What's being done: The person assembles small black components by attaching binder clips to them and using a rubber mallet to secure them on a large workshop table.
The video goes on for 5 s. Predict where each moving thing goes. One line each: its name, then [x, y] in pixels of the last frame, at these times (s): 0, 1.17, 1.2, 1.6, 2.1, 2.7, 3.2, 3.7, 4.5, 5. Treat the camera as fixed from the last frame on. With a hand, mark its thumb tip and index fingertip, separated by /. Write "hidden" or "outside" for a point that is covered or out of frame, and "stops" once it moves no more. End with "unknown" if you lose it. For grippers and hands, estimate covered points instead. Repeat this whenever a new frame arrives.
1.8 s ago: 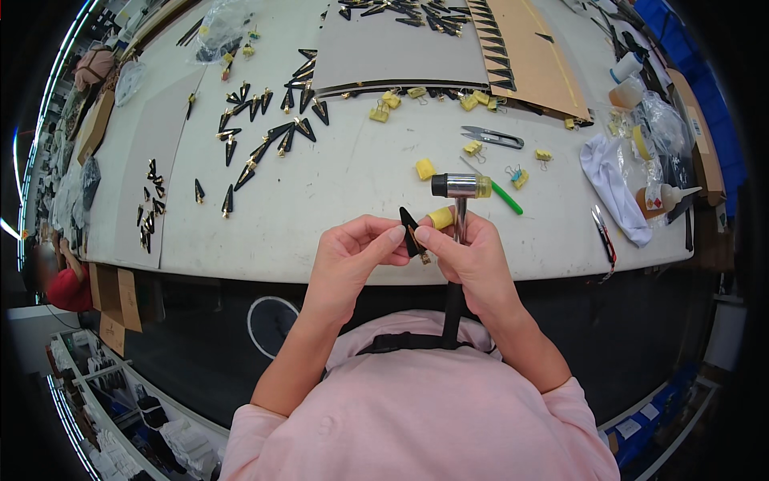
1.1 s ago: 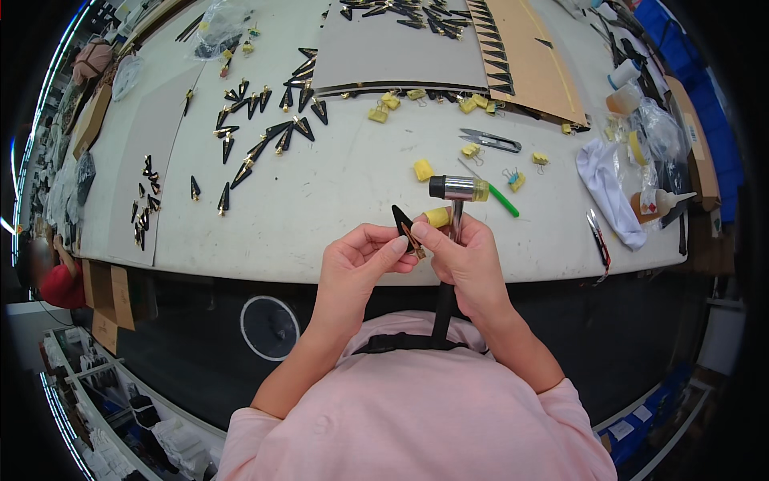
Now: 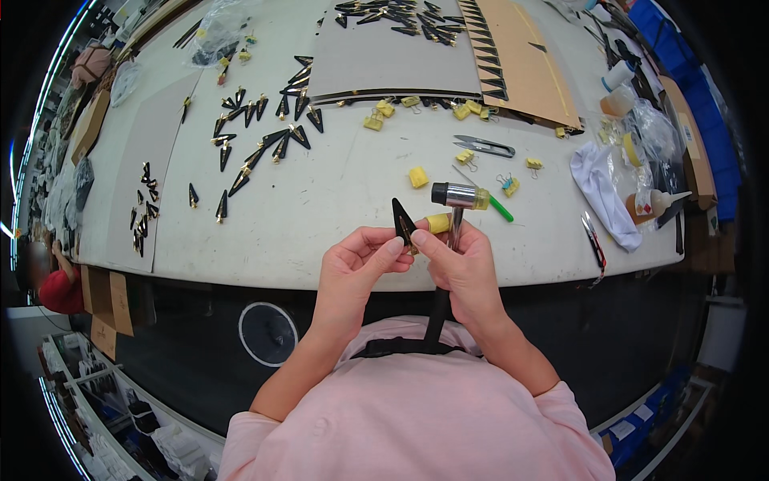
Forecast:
small mallet with black handle: [454, 237] [433, 273] [428, 273] [410, 283] [418, 280] [408, 291] [416, 283] [414, 270] [403, 274] [404, 286]
black triangular piece with gold fitting: [404, 226] [380, 291] [381, 291] [387, 293] [386, 292] [384, 298] [390, 292] [385, 304] [376, 291] [374, 285]
left hand: [393, 242]/[401, 236] [376, 300]/[380, 297] [377, 300]/[382, 296] [388, 298]/[393, 303] [385, 297]/[391, 303] [386, 298]/[391, 303] [388, 298]/[391, 299] [388, 318]/[387, 305] [366, 303]/[361, 291] [365, 293]/[361, 289]
right hand: [420, 234]/[418, 229] [437, 286]/[434, 278] [436, 287]/[435, 280] [424, 297]/[417, 277] [425, 293]/[413, 263] [423, 303]/[412, 275] [423, 292]/[424, 283] [393, 294]/[397, 294] [401, 293]/[412, 292] [413, 300]/[400, 273]

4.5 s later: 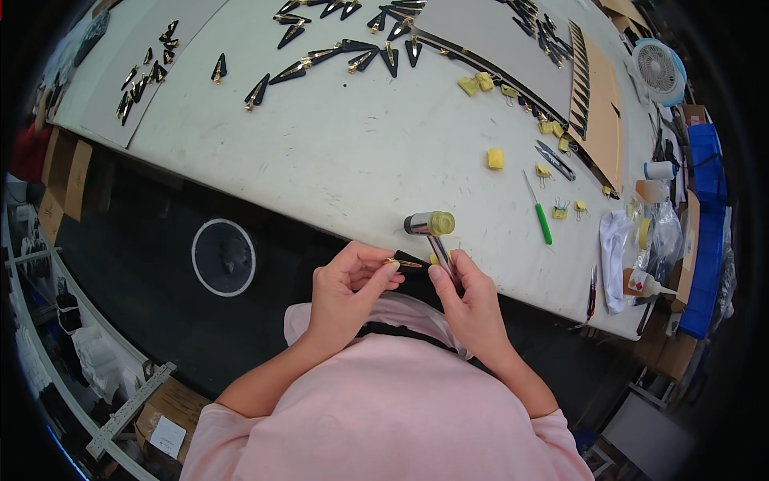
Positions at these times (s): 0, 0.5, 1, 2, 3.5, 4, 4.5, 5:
small mallet with black handle: [441, 254] [452, 269] [442, 265] [425, 259] [443, 268] [481, 256] [417, 252] [423, 261]
black triangular piece with gold fitting: [408, 261] [408, 254] [406, 255] [394, 257] [403, 254] [421, 263] [400, 290] [391, 262]
left hand: [392, 270]/[390, 255] [395, 259]/[390, 252] [397, 254]/[388, 253] [392, 254]/[381, 252] [391, 256]/[380, 253] [398, 267]/[387, 257] [396, 285]/[399, 274] [389, 262]/[389, 266]
right hand: [434, 272]/[442, 275] [455, 287]/[455, 254] [447, 286]/[444, 250] [437, 280]/[435, 245] [451, 290]/[456, 253] [449, 273]/[448, 262] [411, 279]/[423, 276] [443, 285]/[442, 258]

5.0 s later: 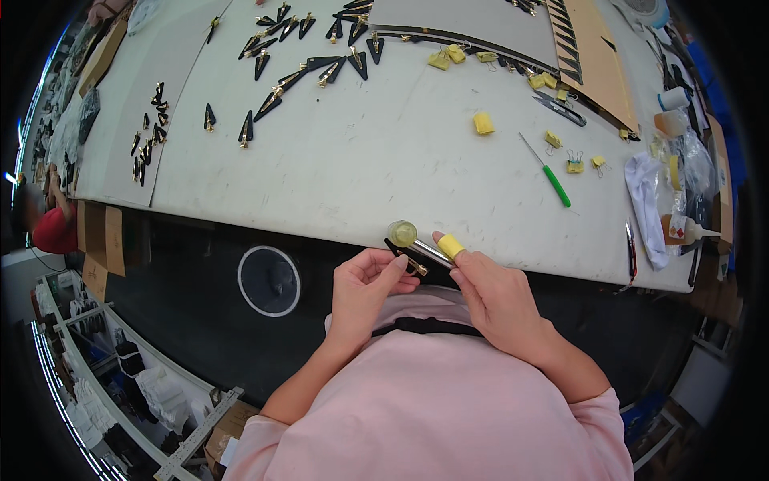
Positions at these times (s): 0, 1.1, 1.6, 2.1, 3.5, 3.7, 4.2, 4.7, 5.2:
small mallet with black handle: [431, 253] [442, 257] [445, 259] [450, 263] [467, 269] [467, 267] [469, 259] [460, 244] [453, 235]
black triangular piece with gold fitting: [405, 259] [407, 254] [404, 253] [402, 251] [409, 253] [409, 251] [412, 250] stops
left hand: [402, 259]/[405, 262] [404, 254]/[404, 261] [403, 255]/[403, 260] [402, 254]/[402, 261] [405, 254]/[408, 260] [407, 254]/[411, 260] [410, 252]/[413, 257] [412, 253]/[416, 256] [416, 254]/[419, 257]
right hand: [457, 273]/[450, 246] [458, 276]/[451, 243] [462, 279]/[455, 243] [469, 284]/[464, 245] [478, 288]/[472, 253] [477, 288]/[470, 257] [485, 281]/[477, 247] [476, 265]/[462, 228] [459, 260]/[439, 223]

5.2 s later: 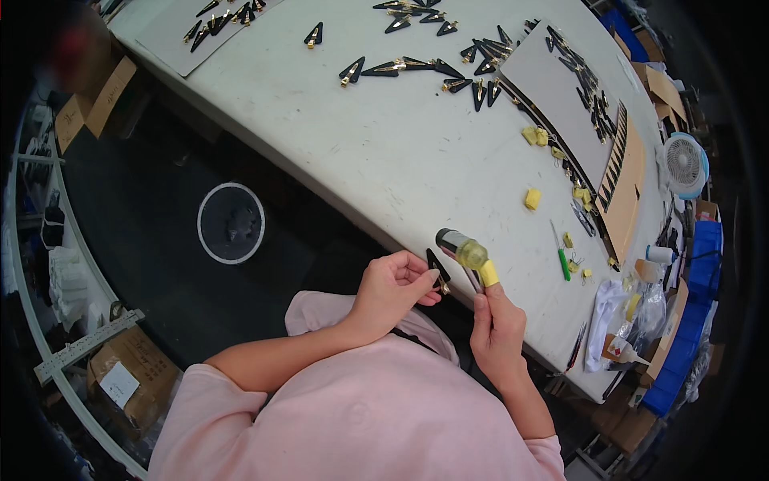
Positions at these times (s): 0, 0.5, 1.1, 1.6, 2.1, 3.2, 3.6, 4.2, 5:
small mallet with black handle: [473, 272] [473, 287] [557, 286] stops
black triangular piece with gold fitting: [437, 268] [435, 271] [475, 289] [536, 278] [543, 281] [556, 282] [544, 274] [534, 265] [541, 271]
left hand: [436, 273]/[433, 276] [434, 273]/[432, 274] [466, 294]/[466, 285] [527, 286]/[533, 273] [533, 284]/[544, 275] [555, 278]/[550, 264] [542, 270]/[543, 252] [528, 252]/[532, 237] [538, 260]/[543, 252]
right hand: [475, 294]/[481, 258] [476, 303]/[481, 265] [527, 301]/[549, 269] [562, 283]/[548, 270] [567, 283]/[554, 274] [561, 295]/[560, 287] [543, 287]/[546, 276] [548, 261]/[537, 266] [553, 261]/[542, 268]

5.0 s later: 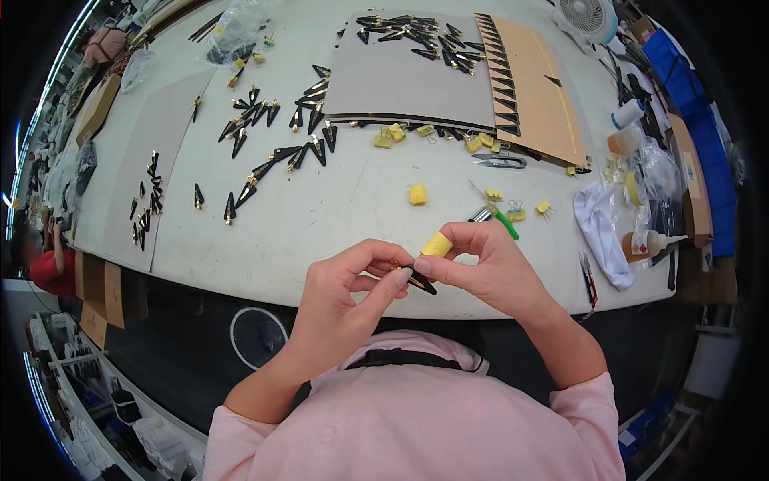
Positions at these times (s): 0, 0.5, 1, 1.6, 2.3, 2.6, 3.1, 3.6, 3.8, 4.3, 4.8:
small mallet with black handle: [485, 216] [485, 216] [485, 216] [485, 216] [503, 247] [467, 270] [394, 315] [398, 307] [419, 318] [397, 308] [461, 262]
black triangular piece with gold fitting: [417, 279] [432, 283] [440, 286] [408, 300] [380, 320] [376, 317] [379, 318] [379, 314] [382, 313] [377, 312] [381, 323]
left hand: [400, 275]/[408, 261] [423, 278]/[424, 268] [425, 281]/[433, 270] [401, 306]/[401, 293] [375, 326]/[378, 323] [373, 322]/[377, 322] [376, 318]/[379, 320] [378, 316]/[381, 319] [378, 316]/[382, 317] [374, 315]/[377, 317] [370, 325]/[370, 323]
right hand: [421, 263]/[427, 270] [441, 270]/[449, 271] [447, 273]/[451, 276] [410, 314]/[419, 304] [511, 261]/[519, 246] [483, 284]/[484, 275] [422, 325]/[413, 307] [421, 320]/[417, 309] [419, 330]/[412, 299] [419, 328]/[405, 298] [473, 276]/[473, 267]

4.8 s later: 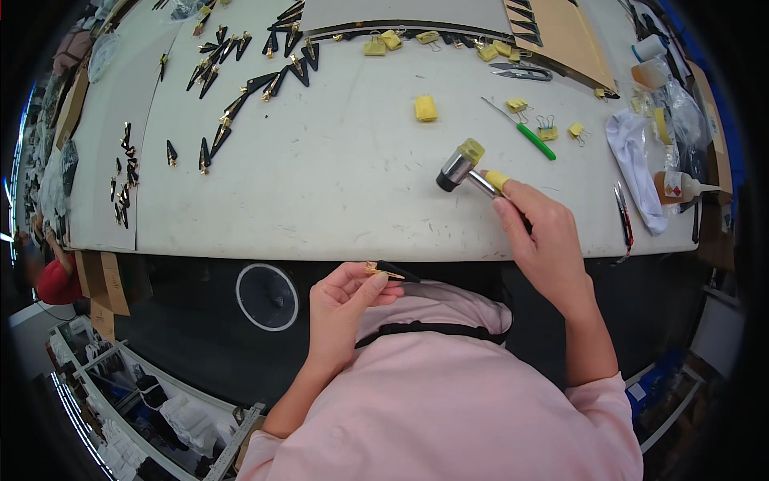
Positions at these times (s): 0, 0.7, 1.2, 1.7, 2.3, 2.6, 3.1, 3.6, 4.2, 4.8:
small mallet with black handle: [489, 190] [532, 183] stops
black triangular piece with gold fitting: [393, 271] [432, 248] [459, 224] [465, 217] [519, 197] [497, 193] [389, 198] [417, 207] [447, 230] [417, 211]
left hand: [380, 275]/[379, 271] [429, 264]/[427, 241] [462, 247]/[457, 228] [463, 238]/[463, 218] [519, 218]/[515, 201] [503, 211]/[503, 185] [390, 213]/[399, 201] [416, 224]/[422, 204] [445, 250]/[442, 245] [413, 253]/[423, 217]
right hand: [504, 208]/[503, 196] [450, 257]/[447, 235] [487, 226]/[469, 210] [495, 224]/[474, 209] [539, 201]/[534, 194] [532, 209]/[524, 197] [433, 214]/[418, 205] [448, 221]/[440, 213] [436, 202]/[437, 203] [423, 176]/[423, 182]

